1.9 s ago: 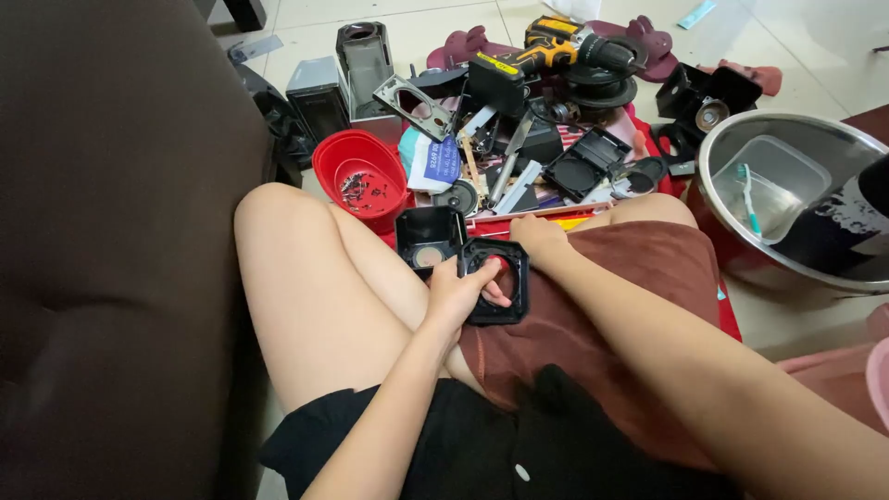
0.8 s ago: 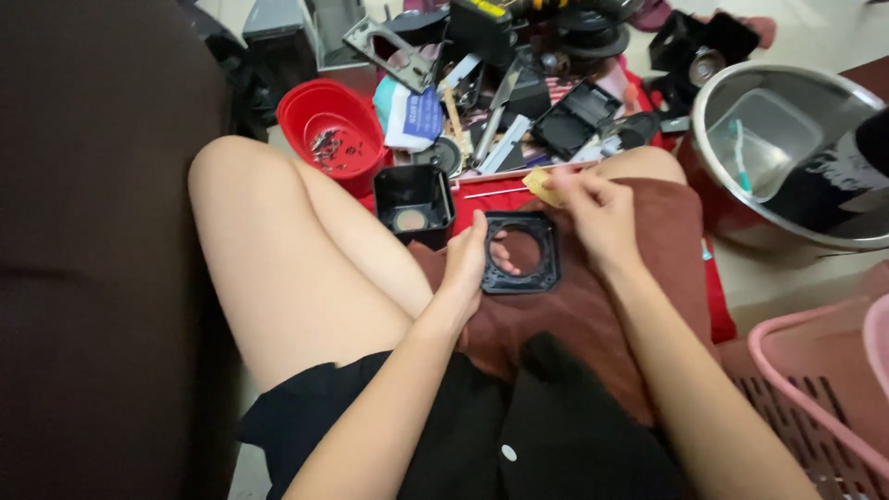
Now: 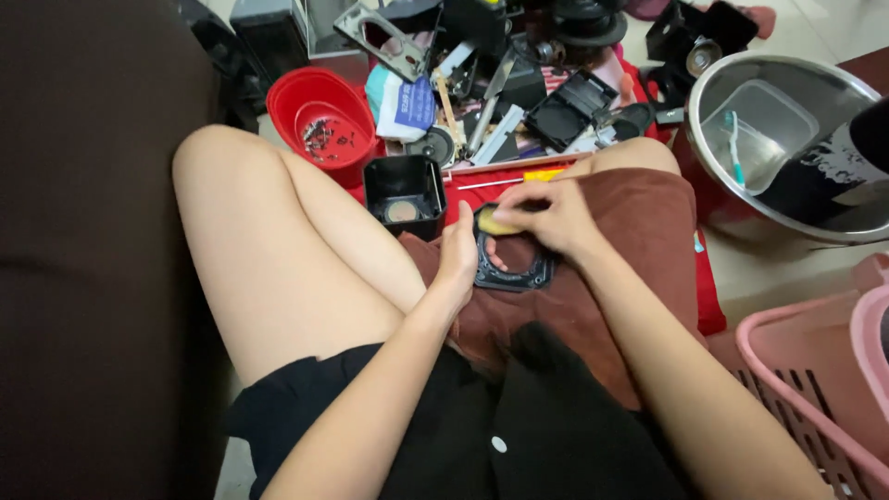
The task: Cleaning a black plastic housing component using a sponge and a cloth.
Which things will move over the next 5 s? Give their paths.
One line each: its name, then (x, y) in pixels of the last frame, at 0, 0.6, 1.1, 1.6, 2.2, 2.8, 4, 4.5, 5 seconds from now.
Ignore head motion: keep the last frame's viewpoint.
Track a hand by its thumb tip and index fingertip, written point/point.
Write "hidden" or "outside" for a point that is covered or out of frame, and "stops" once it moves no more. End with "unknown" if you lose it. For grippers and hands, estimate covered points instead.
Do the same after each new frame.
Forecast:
black plastic square frame with round hole: (513, 250) (509, 254) (519, 227) (516, 253) stops
small yellow sponge: (497, 222) (489, 231) (529, 186) (515, 214) (512, 217) (507, 222) (515, 220) (513, 225) (517, 217)
left hand: (457, 199)/(489, 234) (454, 198)/(493, 234) (464, 201)/(502, 221) (455, 198)/(497, 228) (458, 195)/(491, 227) (465, 200)/(493, 229) (467, 199)/(495, 229) (462, 203)/(490, 231) (464, 200)/(499, 228)
right hand: (498, 223)/(503, 208) (489, 233)/(493, 217) (527, 182)/(541, 171) (514, 212)/(519, 194) (507, 217)/(510, 200) (502, 220)/(507, 203) (507, 222)/(513, 205) (505, 230)/(509, 210) (506, 220)/(512, 202)

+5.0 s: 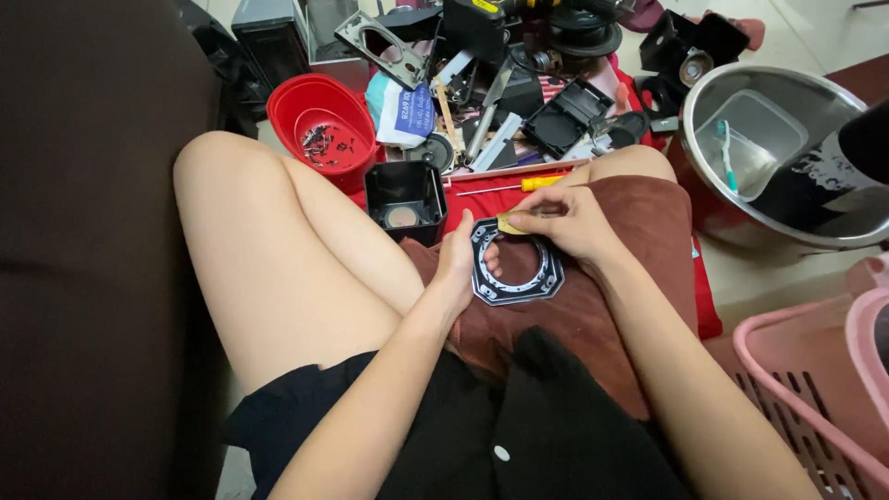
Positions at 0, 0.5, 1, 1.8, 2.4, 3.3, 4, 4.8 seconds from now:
black plastic square frame with round hole: (517, 261) (516, 272) (509, 245) (505, 236) (504, 254) (511, 267) stops
small yellow sponge: (514, 224) (498, 229) (517, 203) (520, 202) (531, 213) (496, 210) (499, 223) (499, 220)
right hand: (503, 226)/(509, 209) (496, 229)/(500, 210) (515, 207)/(522, 191) (523, 199)/(531, 186) (512, 212)/(523, 201) (503, 204)/(497, 202) (502, 221)/(505, 212) (504, 221)/(506, 209)

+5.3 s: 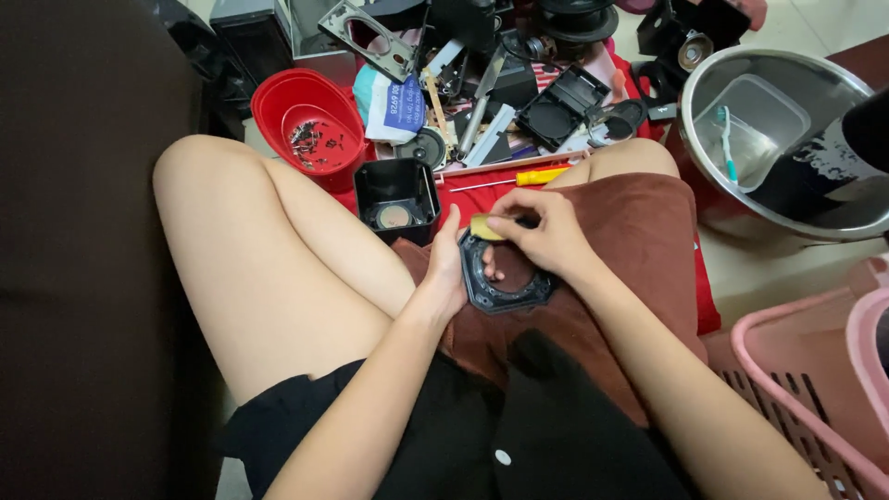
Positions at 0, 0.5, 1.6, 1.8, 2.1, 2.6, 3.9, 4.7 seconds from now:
small yellow sponge: (488, 226) (502, 210) (504, 217) (494, 229) (498, 218) (491, 219) (523, 220) (514, 224)
left hand: (445, 202)/(491, 231) (462, 210)/(493, 238) (470, 210)/(495, 240) (470, 209)/(488, 236) (466, 202)/(489, 230) (451, 197)/(495, 233) stops
right hand: (486, 228)/(488, 215) (508, 213)/(510, 199) (508, 211)/(507, 203) (496, 225)/(495, 215) (503, 218)/(505, 208) (490, 221)/(491, 209) (512, 217)/(517, 206) (504, 222)/(508, 214)

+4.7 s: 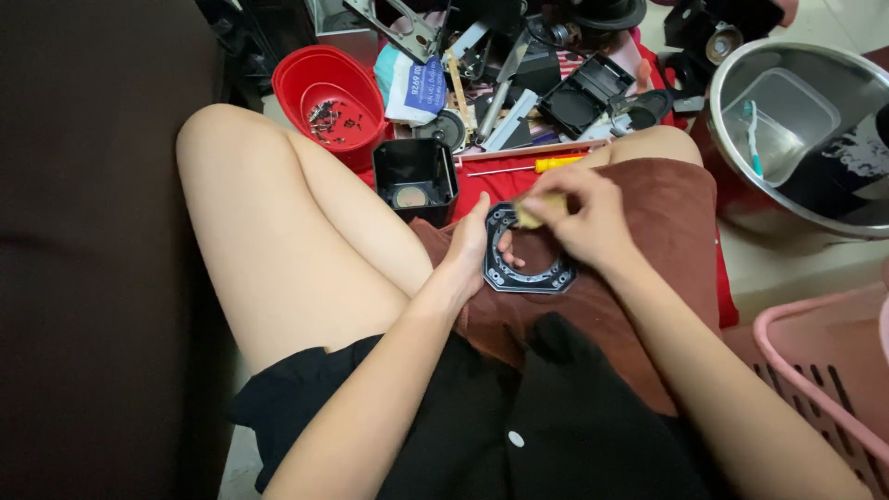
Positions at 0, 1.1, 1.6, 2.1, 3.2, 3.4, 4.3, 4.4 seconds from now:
black plastic square frame with round hole: (529, 249) (530, 249) (528, 249) (528, 248) (530, 249) (530, 249) (526, 246) (538, 221)
small yellow sponge: (539, 210) (532, 215) (537, 210) (535, 216) (543, 215) (538, 211) (529, 212) (562, 190)
left hand: (476, 190)/(516, 221) (475, 187)/(515, 220) (476, 190)/(513, 221) (474, 188)/(512, 224) (477, 190)/(517, 223) (478, 190)/(514, 224) (466, 177)/(506, 209) (465, 174)/(502, 196)
right hand: (529, 208)/(533, 199) (517, 211)/(519, 204) (522, 206)/(526, 200) (520, 213)/(524, 211) (527, 214)/(533, 208) (521, 209)/(526, 205) (528, 213)/(528, 200) (555, 187)/(563, 175)

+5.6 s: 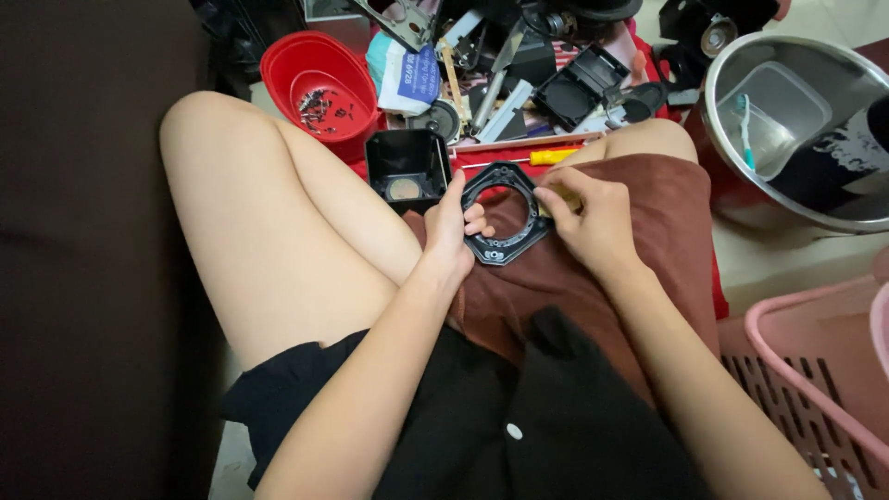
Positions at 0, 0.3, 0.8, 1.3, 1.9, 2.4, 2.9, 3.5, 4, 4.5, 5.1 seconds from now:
black plastic square frame with round hole: (504, 214) (506, 218) (523, 240) (505, 217) (506, 215) (524, 239) (524, 244) (544, 205) (498, 209) (496, 207) (531, 242)
small yellow sponge: (560, 200) (559, 201) (564, 191) (561, 201) (562, 203) (549, 187) (531, 198) (583, 170) (554, 192) (557, 196) (586, 167)
left hand: (458, 166)/(464, 197) (463, 170)/(474, 200) (497, 178)/(508, 215) (459, 167)/(482, 200) (460, 162)/(484, 197) (470, 173)/(498, 210) (462, 165)/(505, 205) (479, 167)/(533, 182) (434, 188)/(481, 192) (431, 184)/(478, 190) (467, 181)/(524, 215)
right hand: (536, 194)/(537, 187) (535, 193)/(534, 188) (543, 181)/(542, 177) (536, 192)/(535, 190) (537, 192)/(534, 189) (528, 177)/(526, 176) (513, 199)/(518, 193) (572, 163)/(571, 160) (538, 188)/(544, 181) (534, 189)/(546, 187) (558, 159)/(572, 158)

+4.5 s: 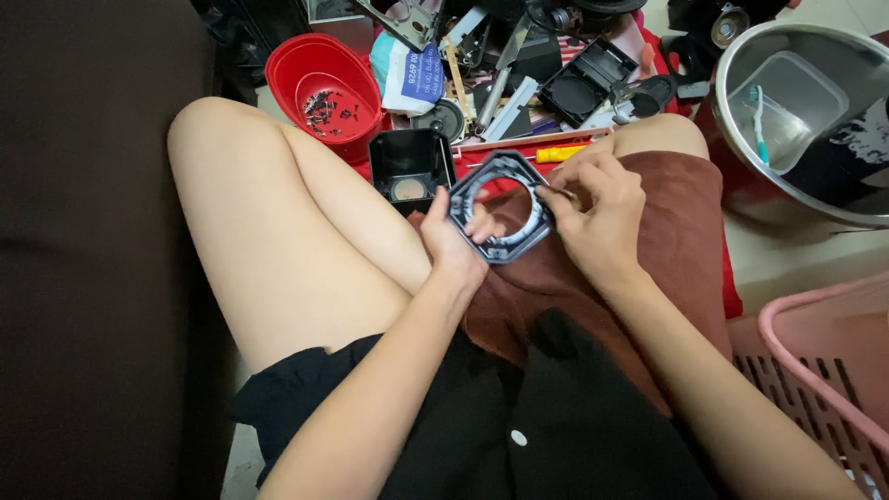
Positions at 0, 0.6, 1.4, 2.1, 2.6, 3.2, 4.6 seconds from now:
black plastic square frame with round hole: (500, 208) (536, 243) (539, 246) (537, 250) (529, 236) (532, 234) (523, 245)
small yellow sponge: (561, 197) (590, 168) (555, 195) (514, 200) (528, 178) (545, 165) hidden
left hand: (435, 186)/(482, 192) (471, 182)/(529, 217) (470, 176)/(528, 222) (474, 172)/(514, 215) (466, 170)/(522, 205) (488, 180)/(530, 216) (475, 180)/(505, 199)
right hand: (538, 190)/(550, 188) (562, 159)/(576, 159) (534, 201)/(545, 189) (503, 216)/(505, 203) (514, 190)/(522, 173) (527, 164)/(533, 149) (482, 199)/(516, 229)

